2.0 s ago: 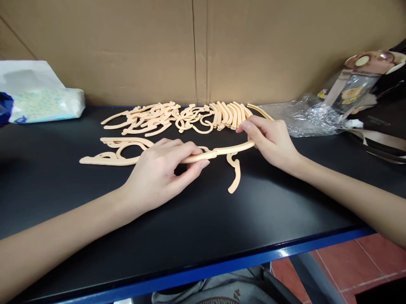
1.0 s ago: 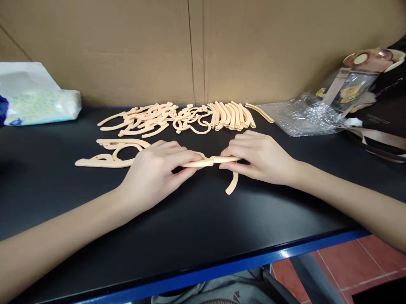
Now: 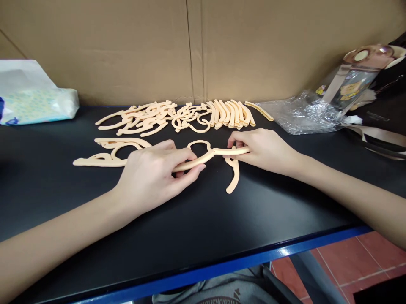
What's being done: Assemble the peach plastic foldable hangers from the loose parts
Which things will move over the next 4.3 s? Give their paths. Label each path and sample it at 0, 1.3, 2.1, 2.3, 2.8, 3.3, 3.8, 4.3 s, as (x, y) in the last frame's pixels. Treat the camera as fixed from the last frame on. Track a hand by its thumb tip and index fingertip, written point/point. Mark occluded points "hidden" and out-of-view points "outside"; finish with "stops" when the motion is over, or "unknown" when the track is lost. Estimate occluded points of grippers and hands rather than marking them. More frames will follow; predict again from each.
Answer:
left hand: (199, 165)/(193, 166) (195, 163)/(184, 169) (195, 166)/(188, 169) (195, 167)/(189, 169) (196, 168)/(190, 168) stops
right hand: (226, 154)/(232, 150) (232, 151)/(237, 152) (228, 153)/(230, 153) (227, 154)/(228, 154) (226, 156)/(227, 156) stops

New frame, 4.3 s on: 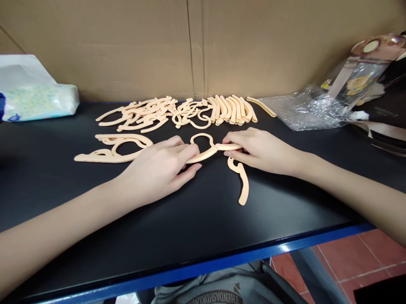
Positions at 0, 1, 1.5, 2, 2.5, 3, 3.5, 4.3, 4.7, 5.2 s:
peach foldable hanger with hook: (215, 148) (215, 148) (217, 150) (219, 158) (217, 163) (214, 161) (216, 162) stops
left hand: (197, 164)/(193, 162) (197, 165)/(192, 163) (199, 167)/(194, 166) (204, 169)/(195, 166) (208, 173)/(196, 172) (209, 173)/(197, 173) (208, 174)/(198, 175) stops
right hand: (226, 152)/(227, 153) (226, 153)/(227, 154) (220, 154)/(229, 152) (228, 160)/(238, 166) (220, 167)/(231, 166) (217, 166)/(230, 164) (217, 167)/(233, 166) (221, 166)/(228, 168) (222, 166)/(224, 167) (223, 164)/(222, 166)

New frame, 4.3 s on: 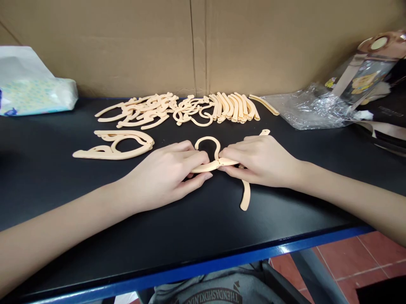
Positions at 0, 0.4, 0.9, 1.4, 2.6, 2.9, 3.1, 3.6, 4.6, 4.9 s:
right hand: (223, 165)/(230, 167) (224, 165)/(226, 166) (225, 163)/(224, 164) (223, 165)/(222, 164) stops

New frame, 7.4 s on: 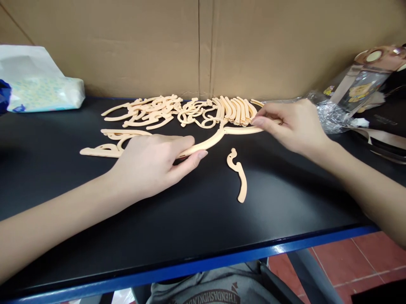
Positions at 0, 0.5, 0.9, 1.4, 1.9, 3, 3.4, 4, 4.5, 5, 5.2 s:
peach foldable hanger with hook: (221, 132) (228, 140) (213, 201) (205, 186) (204, 178) (196, 162) (194, 162) (194, 163) (193, 165) (189, 160) (190, 161)
small curved peach hanger end piece: (240, 174) (240, 174) (240, 174) (240, 174) (240, 174) (240, 174) (250, 172) (247, 165) (242, 161) (239, 167) (242, 169)
left hand: (203, 154)/(177, 165) (206, 163)/(182, 162) (213, 218)/(188, 173) (217, 203)/(223, 170) (223, 193)/(220, 177) (214, 178)/(204, 178) (214, 174)/(204, 174) (213, 180)/(213, 176) (213, 182)/(212, 182) (212, 177)/(213, 175) (211, 179)/(212, 177)
right hand: (247, 121)/(256, 126) (260, 153)/(286, 137) (247, 219)/(269, 175) (225, 200)/(236, 183) (234, 187)/(232, 193) (227, 166)/(214, 151) (233, 157)/(236, 144) (238, 163)/(230, 163) (242, 161)/(234, 164) (237, 158)/(233, 167) (231, 160)/(231, 165)

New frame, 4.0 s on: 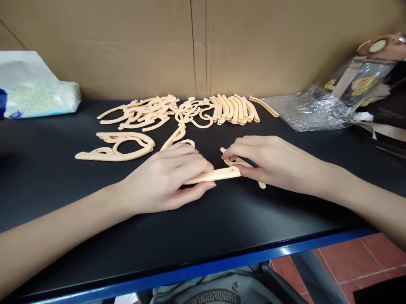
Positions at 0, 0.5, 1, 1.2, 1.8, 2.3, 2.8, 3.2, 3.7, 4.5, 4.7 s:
small curved peach hanger end piece: (244, 165) (238, 162) (236, 169) (239, 170) (242, 151) (243, 152) (242, 162) (240, 166) (241, 167) (243, 171) (244, 171)
left hand: (209, 182)/(209, 178) (209, 184)/(208, 184) (208, 178)/(209, 176) (207, 181)/(208, 179) (209, 176)/(208, 177) (207, 170)/(207, 169) (206, 173)/(207, 172) stops
right hand: (235, 163)/(227, 163) (239, 162)/(231, 164) (235, 159)/(230, 167) (227, 161)/(229, 165) (226, 159)/(238, 158) (226, 157)/(233, 157) (219, 175)/(237, 170) (221, 175)/(239, 172) (221, 174)/(236, 173) (222, 177)/(234, 177) (222, 176)/(234, 176)

